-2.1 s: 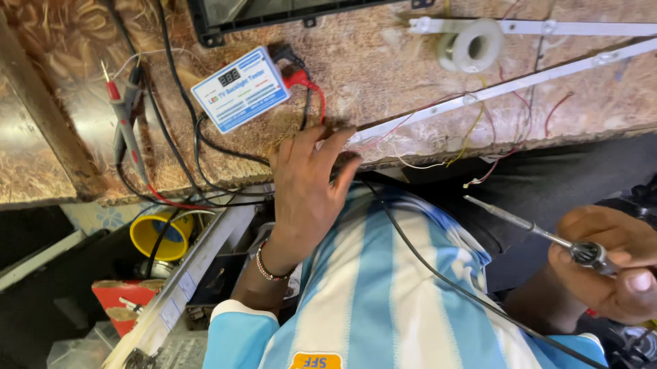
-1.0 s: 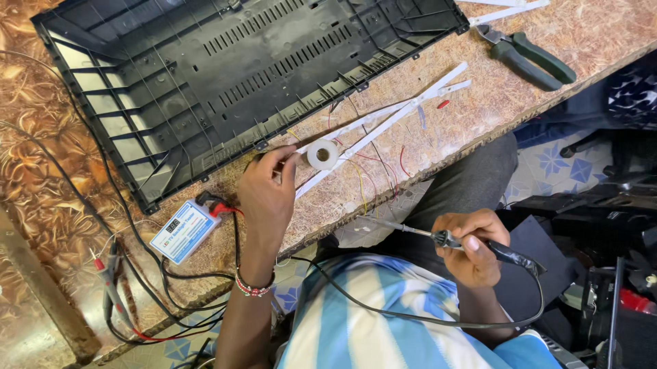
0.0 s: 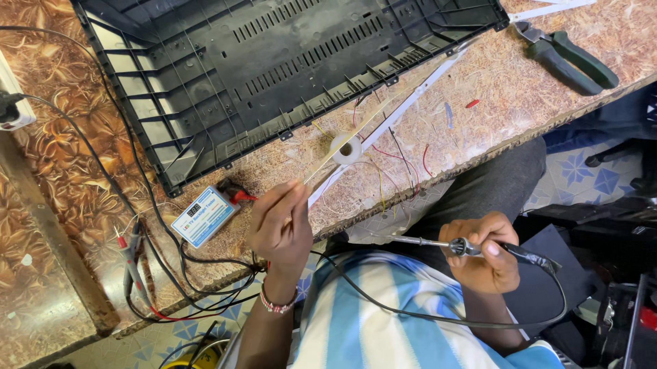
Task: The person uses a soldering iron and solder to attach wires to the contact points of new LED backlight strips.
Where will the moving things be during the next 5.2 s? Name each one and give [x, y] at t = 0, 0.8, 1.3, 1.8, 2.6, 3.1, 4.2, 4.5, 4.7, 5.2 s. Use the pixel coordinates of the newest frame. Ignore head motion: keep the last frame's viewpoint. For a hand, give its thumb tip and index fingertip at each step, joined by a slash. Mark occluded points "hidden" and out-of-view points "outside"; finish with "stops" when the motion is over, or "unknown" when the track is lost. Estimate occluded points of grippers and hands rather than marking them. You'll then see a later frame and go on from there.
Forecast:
soldering iron: [460, 247] [457, 247] [543, 260] [526, 261] [466, 256] [468, 256] [461, 258] [456, 256] [455, 257] [356, 261]
white LED backlight strip: [349, 138] [396, 173] [374, 180] stops
thin white wire: hidden [292, 240] hidden hidden [288, 218] [289, 230] [293, 238] stops
left hand: [308, 190]/[306, 188] [332, 263]/[323, 251] [315, 244]/[300, 240] [293, 239]/[286, 238] [283, 217]/[281, 212] [282, 240]/[277, 236] [299, 251]/[276, 252] [299, 251]/[277, 252] [299, 252]/[277, 253] [313, 341]/[324, 293]
right hand: [489, 246]/[475, 242] [488, 246]/[471, 241] [507, 244]/[524, 244] [557, 289]/[527, 278] [496, 259]/[472, 263] [491, 256]/[475, 271] [488, 255]/[468, 267] [492, 256]/[464, 253] [490, 257]/[462, 254] [373, 295]/[362, 270]

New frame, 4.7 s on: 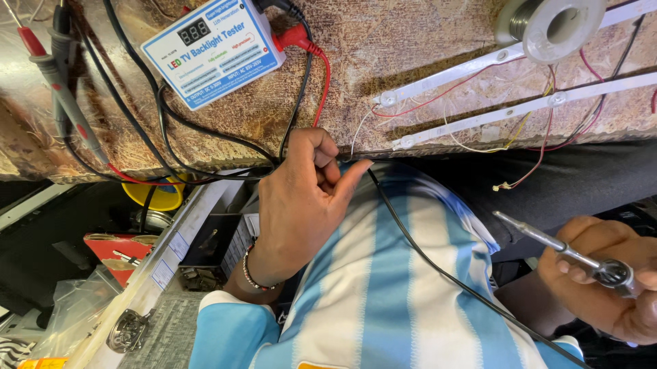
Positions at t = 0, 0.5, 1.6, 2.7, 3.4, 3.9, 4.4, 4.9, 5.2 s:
soldering iron: [593, 265] [452, 219] hidden hidden hidden hidden hidden hidden hidden
red-tipped test probe: [59, 90] [59, 90] [30, 38] [572, 276] [505, 330] [495, 327] [535, 316] [462, 250] [461, 237]
black-tipped test probe: [61, 56] [61, 56] [82, 28] [539, 199] [460, 271] [446, 268] [340, 246] [303, 183] [328, 186]
left hand: [365, 166]/[328, 154] outside/[424, 285] unknown
right hand: outside/[624, 278] [453, 268]/[464, 242] [64, 142]/[16, 141] [508, 316]/[512, 282] [485, 358]/[459, 325] [459, 332]/[449, 329] [477, 300]/[478, 318] [477, 278]/[470, 258] [473, 267]/[456, 235]

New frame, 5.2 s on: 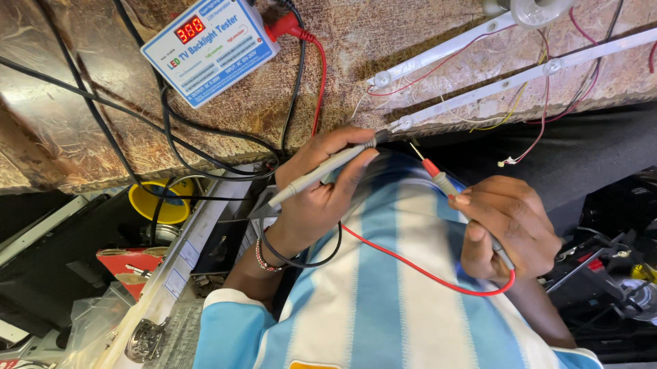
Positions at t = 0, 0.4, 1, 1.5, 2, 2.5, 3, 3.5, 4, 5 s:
red-tipped test probe: [464, 205] [460, 201] [453, 194] [449, 187] [448, 186] [448, 185] [448, 187] [449, 186] [449, 185] [545, 229]
black-tipped test probe: [328, 167] [323, 157] [329, 158] [329, 159] [328, 159] [330, 160] [329, 160] [329, 160] [330, 158] [341, 219]
left hand: [368, 155]/[364, 136] [364, 149]/[363, 132] [368, 148]/[365, 132] [368, 146]/[363, 132] [368, 148]/[365, 131] [369, 147]/[366, 131] [369, 146]/[366, 130] [369, 146]/[366, 130] [369, 146]/[365, 129] [374, 202]/[379, 178]
right hand: [478, 233]/[459, 204] [472, 221]/[453, 198] [463, 208]/[444, 188] [458, 200]/[440, 182] [456, 198]/[440, 180] [458, 197]/[439, 181] [456, 200]/[440, 182] [457, 199]/[440, 182] [457, 197]/[440, 180] [527, 246]/[545, 233]

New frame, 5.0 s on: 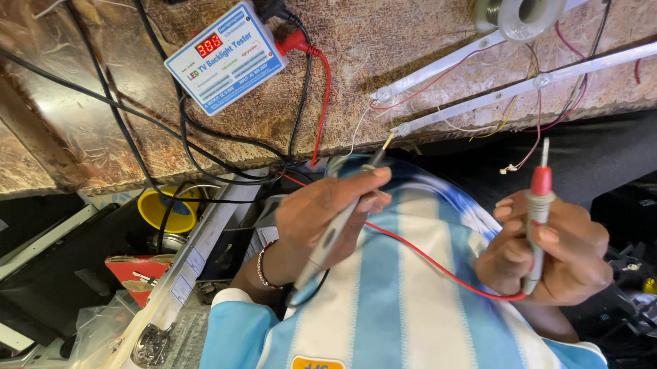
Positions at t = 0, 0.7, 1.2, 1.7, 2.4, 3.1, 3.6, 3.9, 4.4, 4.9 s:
red-tipped test probe: [537, 225] [508, 193] [528, 206] [518, 172] [374, 164] [463, 213] [415, 216] [334, 175] [327, 154] [331, 150]
black-tipped test probe: [342, 215] [423, 194] [341, 168] [423, 160] [504, 171] [503, 194] [456, 198] [486, 234] [453, 211] [447, 201]
left hand: [373, 199]/[378, 176] [426, 214]/[455, 196] [336, 213]/[371, 151] [432, 224]/[452, 159] [324, 239]/[365, 226] [421, 304]/[468, 259] [419, 243]/[428, 172] [352, 177]/[363, 157] [358, 151]/[359, 136] [361, 146]/[362, 134]
right hand: [520, 243]/[536, 230] [414, 258]/[476, 196] [462, 228]/[534, 178] [436, 199]/[485, 152] [456, 187]/[438, 166] [421, 202]/[428, 187] [415, 212]/[411, 197] [481, 274]/[487, 215] [450, 222]/[432, 185] [441, 212]/[425, 177]

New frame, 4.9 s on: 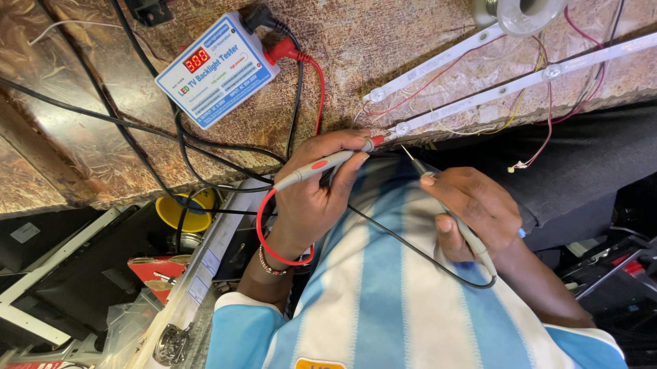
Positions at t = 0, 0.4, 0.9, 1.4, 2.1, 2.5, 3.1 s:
red-tipped test probe: [328, 162] [329, 163] [329, 164] [329, 164] [327, 165] [330, 163] [281, 248]
black-tipped test probe: [452, 210] [446, 205] [446, 203] [445, 203] [443, 204] [443, 207] [459, 259]
left hand: [359, 157]/[359, 143] [368, 157]/[362, 144] [367, 157]/[362, 144] [365, 157]/[361, 144] [368, 157]/[362, 145] [366, 159]/[362, 146] [296, 219]/[308, 201]
right hand: [445, 223]/[428, 185] [435, 209]/[415, 176] [434, 205]/[413, 171] [433, 205]/[413, 171] [429, 206]/[414, 174] [435, 213]/[417, 177] [424, 300]/[399, 248]

